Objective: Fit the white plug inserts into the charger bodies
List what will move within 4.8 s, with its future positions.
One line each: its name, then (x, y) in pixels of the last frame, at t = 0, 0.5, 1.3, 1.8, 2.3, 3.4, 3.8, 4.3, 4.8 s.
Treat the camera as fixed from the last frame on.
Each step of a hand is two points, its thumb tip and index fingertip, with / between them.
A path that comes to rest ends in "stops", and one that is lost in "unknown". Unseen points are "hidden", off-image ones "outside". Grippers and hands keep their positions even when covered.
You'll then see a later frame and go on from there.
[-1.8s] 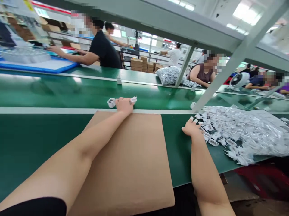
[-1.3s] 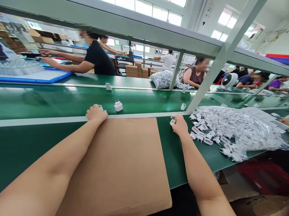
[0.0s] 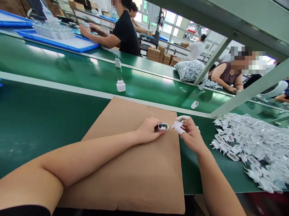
white charger body: (163, 127) (165, 131) (156, 130) (153, 131) (164, 128) (135, 95) stops
white charger body: (195, 105) (195, 105) (195, 105) (195, 105) (195, 105) (169, 104) (171, 137) (164, 133) (163, 133)
white two-pin plug insert: (178, 126) (180, 132) (159, 131) (154, 129) (165, 124) (136, 90) stops
white two-pin plug insert: (198, 129) (198, 129) (198, 129) (198, 129) hidden (194, 124) (186, 134) (169, 133) (166, 132)
left hand: (164, 132)/(163, 128) (163, 138)/(170, 125) (167, 138)/(161, 134) (167, 138)/(160, 134) (166, 129)/(163, 125) (166, 107)/(165, 104) (170, 142)/(168, 130) (169, 137)/(165, 136) (169, 137)/(165, 136)
right hand: (176, 127)/(178, 120) (176, 127)/(176, 124) (170, 131)/(165, 128) (172, 133)/(169, 134) (178, 125)/(181, 116) (187, 123)/(182, 118) (179, 127)/(176, 124) (172, 133)/(169, 132) (173, 132)/(168, 133)

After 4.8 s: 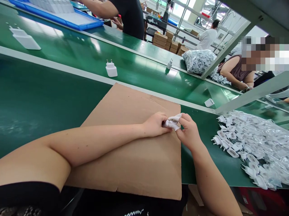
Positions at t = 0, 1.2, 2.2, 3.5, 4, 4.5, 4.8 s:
white charger body: (168, 124) (157, 85) (63, 47) stops
white charger body: (209, 103) (209, 103) hidden (111, 64) stops
white charger body: hidden hidden (188, 96) (171, 115) (168, 119) stops
white two-pin plug insert: (172, 122) (157, 80) (55, 38) stops
white two-pin plug insert: hidden hidden (197, 115) (190, 114) (173, 119) stops
left hand: (172, 130)/(168, 128) (149, 88)/(146, 84) unknown
right hand: (177, 125)/(171, 125) (207, 123)/(211, 121) (196, 116)/(194, 111) (189, 113)/(187, 110) (178, 121)/(171, 117) (179, 121)/(174, 122) (174, 119)/(172, 109)

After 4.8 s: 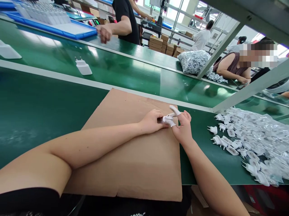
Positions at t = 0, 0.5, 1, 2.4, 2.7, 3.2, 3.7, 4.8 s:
white charger body: (165, 120) (169, 119) (165, 122) (166, 127) (163, 125) (166, 127) (167, 127) (162, 129)
white two-pin plug insert: (168, 119) (173, 120) (168, 125) (168, 131) (168, 130) (169, 133) (172, 132) (169, 133)
left hand: (168, 125)/(166, 123) (164, 123)/(173, 115) (163, 115)/(166, 120) (164, 122)/(164, 127) (162, 117)/(165, 123) (165, 126)/(164, 127) (165, 129)/(168, 126) (163, 117)/(163, 126)
right hand: (171, 120)/(169, 110) (173, 122)/(170, 113) (172, 125)/(166, 116) (169, 128)/(166, 120) (168, 128)/(165, 120) (168, 128)/(166, 122) (169, 129)/(168, 122) (170, 133)/(165, 124)

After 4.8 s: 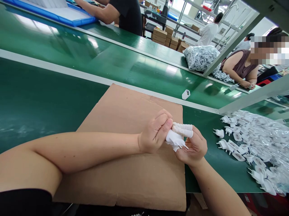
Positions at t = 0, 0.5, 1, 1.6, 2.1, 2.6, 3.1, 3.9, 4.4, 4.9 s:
white charger body: (172, 137) (173, 137) (181, 123) (154, 78) (138, 75) stops
white charger body: (186, 94) (186, 94) (186, 94) (186, 94) (175, 91) (176, 92) (179, 130) (172, 127) (169, 127) (169, 127)
white two-pin plug insert: (179, 143) (180, 141) (189, 123) (158, 74) (140, 67) stops
white two-pin plug insert: hidden hidden hidden hidden (220, 125) (221, 131) (197, 127) (185, 128) (173, 127) (174, 127)
left hand: (171, 121)/(170, 131) (171, 121)/(169, 132) (177, 125)/(174, 119) (146, 80)/(142, 76) (154, 91)/(159, 80) (164, 94)/(163, 89) (174, 136)/(171, 117) (172, 132)/(176, 130) (173, 133)/(172, 132) (174, 133)/(170, 132)
right hand: (176, 138)/(173, 129) (172, 137)/(173, 129) (173, 126)/(174, 116) (209, 134)/(210, 126) (197, 118)/(196, 115) (195, 119)/(191, 116) (181, 124)/(184, 114) (182, 124)/(181, 119) (175, 128)/(172, 126) (179, 128)/(176, 131)

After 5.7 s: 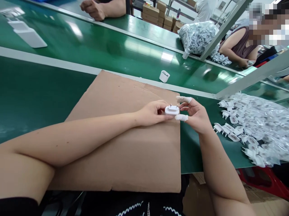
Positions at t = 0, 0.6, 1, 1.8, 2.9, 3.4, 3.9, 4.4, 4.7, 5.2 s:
white charger body: (171, 112) (167, 89) (123, 60) hidden hidden hidden hidden hidden hidden hidden
white charger body: (164, 76) (164, 76) (164, 76) (168, 99) (159, 115) (158, 116) (157, 114) (165, 113) (165, 115) (168, 118)
white two-pin plug insert: (173, 108) (168, 83) (123, 55) (51, 41) stops
white two-pin plug insert: hidden hidden (216, 107) (244, 117) (161, 115) (162, 117) (159, 115) (173, 114) (173, 116) (169, 112)
left hand: (174, 118)/(172, 115) (166, 93)/(161, 90) (127, 68)/(122, 65) (166, 105)/(166, 96) (166, 121)/(164, 121) (166, 123)/(161, 122) (166, 119)/(165, 118) (168, 123)/(178, 113) (166, 113)/(178, 114) (168, 106)/(165, 121)
right hand: (172, 117)/(175, 101) (212, 107)/(227, 107) (203, 108)/(206, 102) (189, 108)/(188, 97) (170, 114)/(167, 114) (171, 114)/(167, 118) (164, 115)/(165, 106) (171, 117)/(174, 107) (170, 119)/(174, 108) (169, 122)/(175, 111)

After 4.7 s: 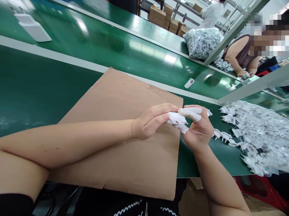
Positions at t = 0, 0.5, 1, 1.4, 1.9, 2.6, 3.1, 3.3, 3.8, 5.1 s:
white charger body: (173, 119) (175, 122) (182, 116) (173, 88) (146, 64) (114, 55) stops
white charger body: (189, 83) (189, 83) (189, 83) (189, 83) (189, 83) (183, 114) (171, 113) (168, 113) (166, 113) (170, 112)
white two-pin plug insert: (180, 120) (176, 115) (188, 113) (181, 79) (148, 58) (113, 47) stops
white two-pin plug insert: hidden hidden hidden (195, 120) (192, 106) (182, 117) (172, 111) (171, 112) (171, 111) (171, 108)
left hand: (171, 116)/(183, 117) (173, 109)/(168, 124) (177, 116)/(175, 117) (159, 79)/(156, 82) (144, 61)/(137, 55) (171, 114)/(170, 110) (170, 119)/(167, 116) (170, 119)/(165, 118) (170, 119)/(166, 118) (169, 115)/(169, 112)
right hand: (174, 122)/(178, 112) (172, 125)/(180, 115) (177, 116)/(179, 103) (192, 124)/(194, 115) (192, 108)/(190, 102) (182, 118)/(181, 113) (178, 115)/(172, 108) (177, 116)/(170, 114) (178, 116)/(173, 119) (172, 114)/(172, 101)

